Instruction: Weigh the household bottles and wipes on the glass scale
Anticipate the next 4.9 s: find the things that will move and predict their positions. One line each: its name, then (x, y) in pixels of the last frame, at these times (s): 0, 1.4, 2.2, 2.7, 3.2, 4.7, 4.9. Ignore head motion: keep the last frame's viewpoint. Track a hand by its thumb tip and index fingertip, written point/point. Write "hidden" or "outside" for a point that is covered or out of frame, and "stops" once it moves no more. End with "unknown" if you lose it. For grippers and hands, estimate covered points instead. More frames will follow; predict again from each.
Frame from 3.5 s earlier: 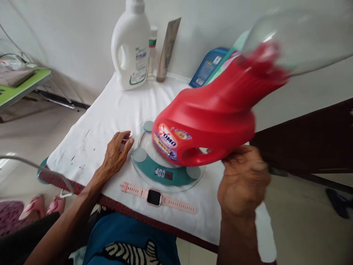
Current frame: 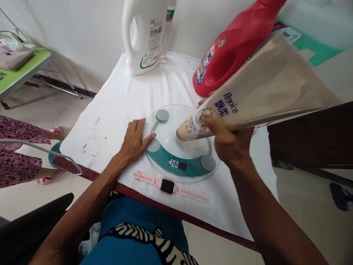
beige conditioner tube: (254, 92) (237, 97) (237, 97) (243, 97) (235, 63) (239, 61) (239, 61)
clear tea bottle with white cap: (168, 26) (168, 26) (168, 26) (168, 26) (168, 26) (176, 24) (191, 30)
left hand: (155, 133)/(148, 119) (154, 130)/(149, 120) (154, 134)/(149, 120) (156, 137)/(149, 121) (156, 138)/(149, 121) (156, 143)/(145, 121) (155, 141)/(147, 120)
right hand: (200, 110)/(206, 102) (241, 155)/(232, 141) (231, 146)/(242, 133) (191, 119)/(192, 131) (208, 76)/(210, 88) (168, 11)/(171, 13) (184, 2)/(191, 13)

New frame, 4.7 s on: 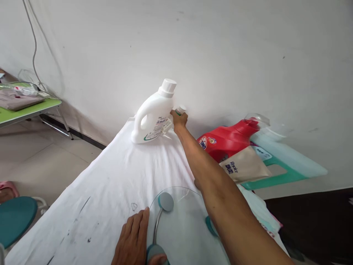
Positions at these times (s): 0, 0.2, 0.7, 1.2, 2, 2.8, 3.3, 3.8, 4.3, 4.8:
clear tea bottle with white cap: (175, 119) (193, 137) (241, 263) outside outside outside outside (280, 238) (262, 248) (262, 248)
left hand: (156, 249)/(145, 212) (156, 253)/(149, 214) (161, 259)/(149, 214) (160, 259)/(149, 214) (158, 248)/(152, 215) (154, 246)/(150, 216) (158, 253)/(151, 215) (158, 251)/(151, 214) (162, 263)/(151, 218) outside/(147, 222)
right hand: (170, 112)/(172, 113) (188, 122)/(192, 127) (225, 247)/(229, 244) outside outside outside/(302, 254) outside/(332, 246) (297, 227)/(302, 229) (291, 237)/outside (127, 117)/(136, 118)

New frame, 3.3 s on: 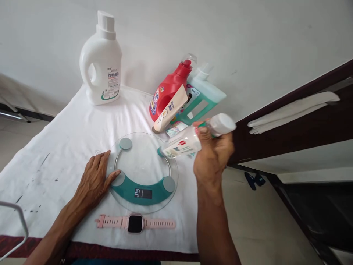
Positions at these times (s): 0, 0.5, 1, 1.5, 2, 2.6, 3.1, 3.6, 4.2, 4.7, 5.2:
clear tea bottle with white cap: (193, 138) (192, 138) (185, 138) stops
large white detergent jug: (101, 65) (101, 65) (101, 65) (99, 68) (107, 78) (149, 61) (180, 141) (183, 138) (183, 138) (183, 138) (196, 141)
left hand: (117, 170)/(112, 152) (117, 169)/(112, 151) (121, 174)/(113, 154) (128, 177)/(103, 152) (129, 178)/(102, 151) (121, 173)/(112, 155) (115, 167)/(110, 152) (114, 167)/(110, 152) (113, 166)/(112, 152) (114, 165)/(110, 151) (112, 162)/(108, 150)
right hand: (198, 125)/(200, 122) (196, 125)/(202, 128) (178, 121)/(209, 98) (66, 68)/(80, 72) (95, 64)/(104, 83) (150, 48)/(157, 85) (209, 157)/(203, 174) unknown

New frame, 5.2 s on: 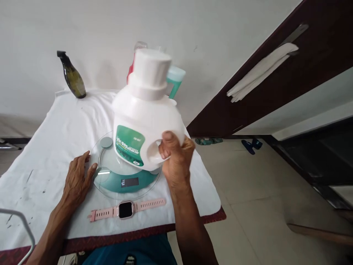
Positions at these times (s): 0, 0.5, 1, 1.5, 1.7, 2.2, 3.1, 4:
large white detergent jug: (147, 121) (209, 134) (197, 130) (200, 128) stops
dark olive pump bottle: (73, 77) (73, 77) (73, 77) (73, 77) (73, 77) (78, 85) (122, 140) (128, 135)
left hand: (95, 162)/(91, 152) (96, 162)/(90, 153) (98, 164)/(92, 153) (109, 169)/(97, 153) (112, 168)/(90, 153) (120, 171)/(96, 153) (100, 161)/(91, 150) (99, 161)/(91, 150)
right hand: (163, 129)/(169, 150) (222, 139)/(226, 161) (217, 137)/(210, 155) unknown

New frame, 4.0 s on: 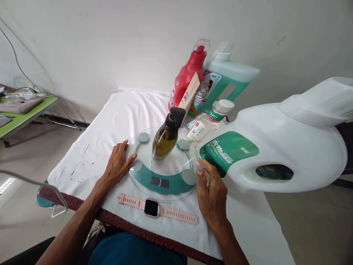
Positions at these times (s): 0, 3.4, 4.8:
beige conditioner tube: (189, 93) (189, 93) (175, 124)
left hand: (134, 153)/(129, 142) (176, 82)/(167, 76) (171, 134)/(169, 136)
right hand: (200, 169)/(198, 160) (208, 174)/(203, 167) (205, 172)/(199, 166)

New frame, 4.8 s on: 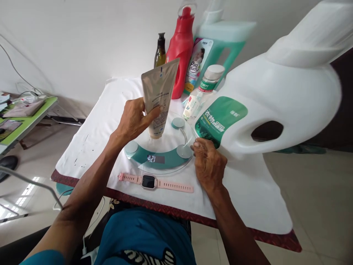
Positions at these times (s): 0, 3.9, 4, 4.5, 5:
beige conditioner tube: (158, 97) (123, 52) stops
clear tea bottle with white cap: (201, 93) (196, 88) (193, 70) (157, 105) (155, 110)
left hand: (158, 109)/(157, 113) (224, 55)/(207, 65) (222, 35)/(205, 50) (175, 80)/(166, 88) (166, 100)/(160, 90)

